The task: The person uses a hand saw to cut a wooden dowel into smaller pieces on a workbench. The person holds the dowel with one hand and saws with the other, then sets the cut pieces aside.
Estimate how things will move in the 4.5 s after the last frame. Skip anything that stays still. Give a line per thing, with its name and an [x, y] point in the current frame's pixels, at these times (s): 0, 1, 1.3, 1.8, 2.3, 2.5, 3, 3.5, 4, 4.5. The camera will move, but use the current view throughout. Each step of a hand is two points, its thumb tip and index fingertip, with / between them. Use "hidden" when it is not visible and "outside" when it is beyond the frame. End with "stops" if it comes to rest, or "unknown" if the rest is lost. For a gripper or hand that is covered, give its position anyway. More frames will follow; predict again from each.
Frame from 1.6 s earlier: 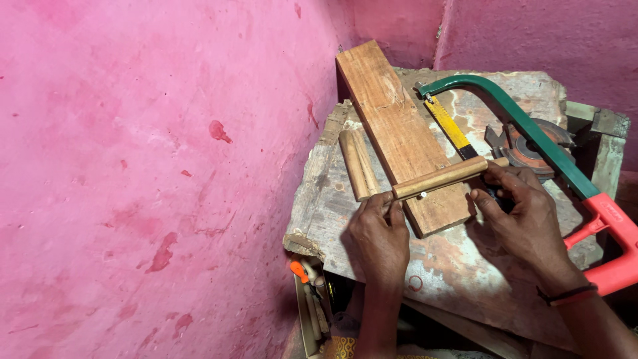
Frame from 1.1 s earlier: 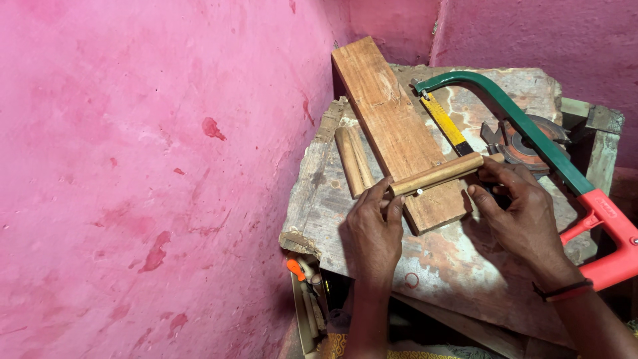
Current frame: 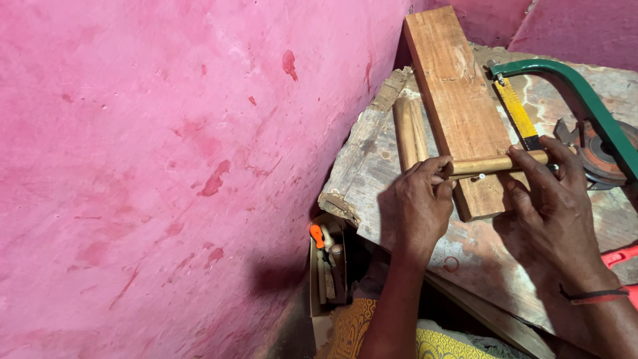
long wooden dowel: [498, 173] [505, 171] [503, 172] [503, 176] [498, 173] [499, 174] [498, 171] [498, 173] [499, 172] [511, 166]
left hand: [449, 182]/[448, 158] [471, 183]/[456, 162] [458, 184]/[453, 162] [456, 185]/[453, 159] [439, 171]/[446, 165] [440, 172]/[446, 165] [445, 169]/[448, 162] [446, 172]/[448, 161] [452, 156]/[441, 149] [512, 178]/[495, 151]
right hand: [511, 189]/[513, 153] [517, 174]/[529, 152] [517, 180]/[523, 152] [518, 180]/[525, 154] [528, 171]/[539, 150] [531, 170]/[541, 149] [522, 173]/[530, 154] [530, 171]/[538, 152] [528, 173]/[533, 149] [528, 171]/[535, 146]

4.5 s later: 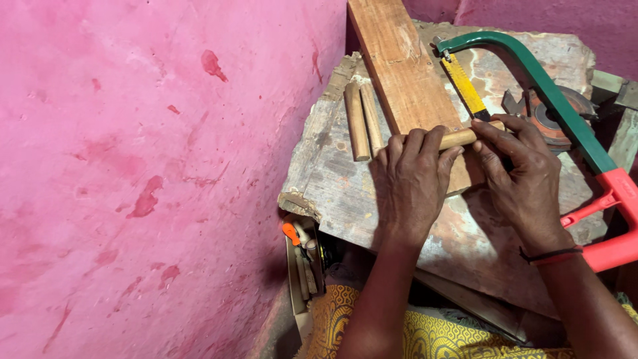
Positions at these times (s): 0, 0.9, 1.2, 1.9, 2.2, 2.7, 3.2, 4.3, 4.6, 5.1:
green hacksaw with red handle: [562, 103] [562, 103] [562, 103] [562, 103] [562, 103] [562, 103] [562, 103] [552, 112] [559, 108] [590, 98]
short wooden dowel: [447, 141] [459, 139] [451, 139] [434, 142] [431, 140] [429, 141] [430, 142] [467, 135] [468, 136] [473, 136]
long wooden dowel: [459, 144] [465, 147] [461, 148] [446, 141] [443, 142] [440, 147] [443, 150] [475, 143] stops
left hand: [460, 155]/[441, 131] [459, 154]/[442, 131] [456, 155]/[440, 133] [460, 160]/[451, 115] [458, 152]/[448, 115] [457, 150]/[455, 117] [457, 154]/[456, 118] [452, 164]/[465, 124] stops
right hand: [476, 147]/[478, 121] [479, 149]/[506, 107] [484, 151]/[487, 124] [469, 146]/[466, 125] [467, 149]/[466, 128] [467, 147]/[465, 128] [464, 147]/[464, 126] [594, 202]/[602, 203] [614, 193]/[617, 198] outside

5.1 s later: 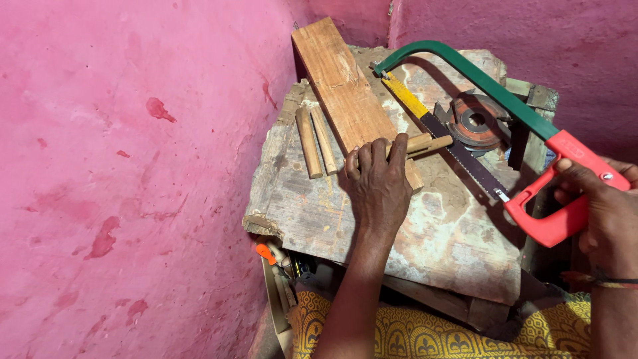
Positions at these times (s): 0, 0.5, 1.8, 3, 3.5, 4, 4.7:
green hacksaw with red handle: [506, 100] [514, 76] [454, 106] [440, 103] [546, 81] [538, 76] [518, 53]
short wooden dowel: [407, 145] [405, 146] [394, 145] [386, 146] [376, 145] [331, 131] [284, 150]
long wooden dowel: [411, 153] [410, 154] [400, 151] [390, 152] [386, 154] [379, 157] [379, 157]
left hand: [396, 169]/[400, 136] [395, 169]/[401, 137] [384, 167]/[393, 133] [382, 164]/[389, 132] [384, 155]/[379, 129] [346, 138]/[331, 117] [297, 151]/[292, 159]
right hand: [566, 164]/[570, 162] [598, 150]/[595, 150] [514, 201]/[517, 163] [490, 188]/[496, 154] [598, 190]/[563, 184] [587, 200]/[569, 213] [570, 195]/[570, 218]

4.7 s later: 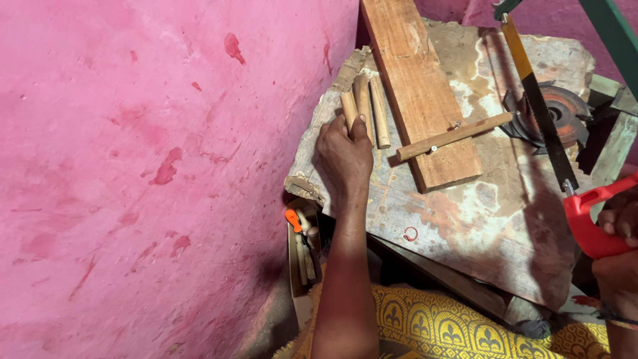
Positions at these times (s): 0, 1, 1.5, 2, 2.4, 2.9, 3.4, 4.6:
green hacksaw with red handle: [620, 55] [631, 51] [626, 50] [621, 48] [629, 52] [636, 63] [634, 82] outside
short wooden dowel: [351, 116] [353, 130] [355, 116] [355, 110] stops
long wooden dowel: [455, 136] [455, 136] [455, 136] [455, 136] [455, 136] [460, 137] [442, 145] [448, 142]
left hand: [360, 120]/[351, 128] [373, 148]/[336, 133] [362, 155]/[344, 131] [355, 156]/[344, 127] [403, 130]/[394, 109] [418, 164]/[419, 141] [428, 166]/[418, 135] [424, 169]/[424, 138]

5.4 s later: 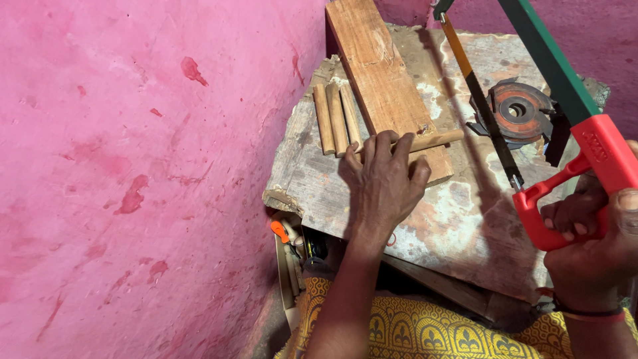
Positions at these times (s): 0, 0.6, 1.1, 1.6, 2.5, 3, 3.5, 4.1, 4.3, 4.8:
green hacksaw with red handle: [560, 77] [530, 84] [490, 95] [484, 98] [482, 99] [472, 110] [469, 110] [467, 99] stops
left hand: [417, 161]/[407, 138] [415, 153]/[413, 130] [425, 145]/[414, 130] [431, 140]/[412, 133] [430, 137]/[410, 132] [424, 137]/[412, 130] [424, 138]/[412, 133] [427, 139]/[415, 133] [427, 143]/[411, 133] [423, 142]/[412, 134]
right hand: [632, 194]/[590, 205] [605, 194]/[566, 175] [564, 203]/[543, 158] [557, 205]/[547, 161] [548, 219]/[544, 182] [560, 228]/[524, 168] [552, 221]/[514, 169] [537, 209]/[516, 160] [544, 206]/[513, 158] [538, 202]/[512, 159]

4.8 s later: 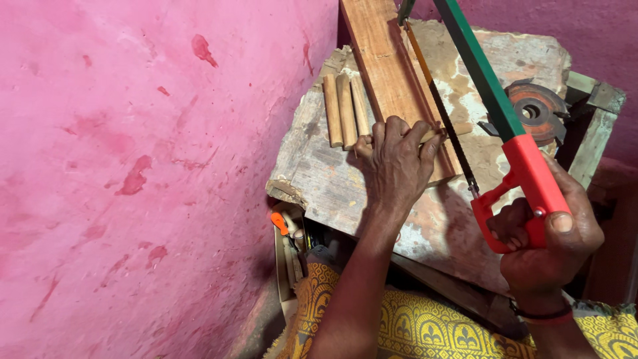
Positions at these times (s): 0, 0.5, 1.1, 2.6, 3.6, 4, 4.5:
green hacksaw with red handle: [492, 95] [489, 105] [490, 101] [494, 91] [480, 93] [477, 100] [468, 82]
long wooden dowel: [417, 138] [413, 138] [413, 137] [409, 138] [409, 138] [406, 140] [402, 135]
right hand: [560, 209]/[531, 163] [565, 232]/[540, 174] [575, 222]/[535, 172] [560, 213]/[536, 162] [541, 201]/[525, 156] [535, 211]/[520, 158] [546, 186]/[518, 146]

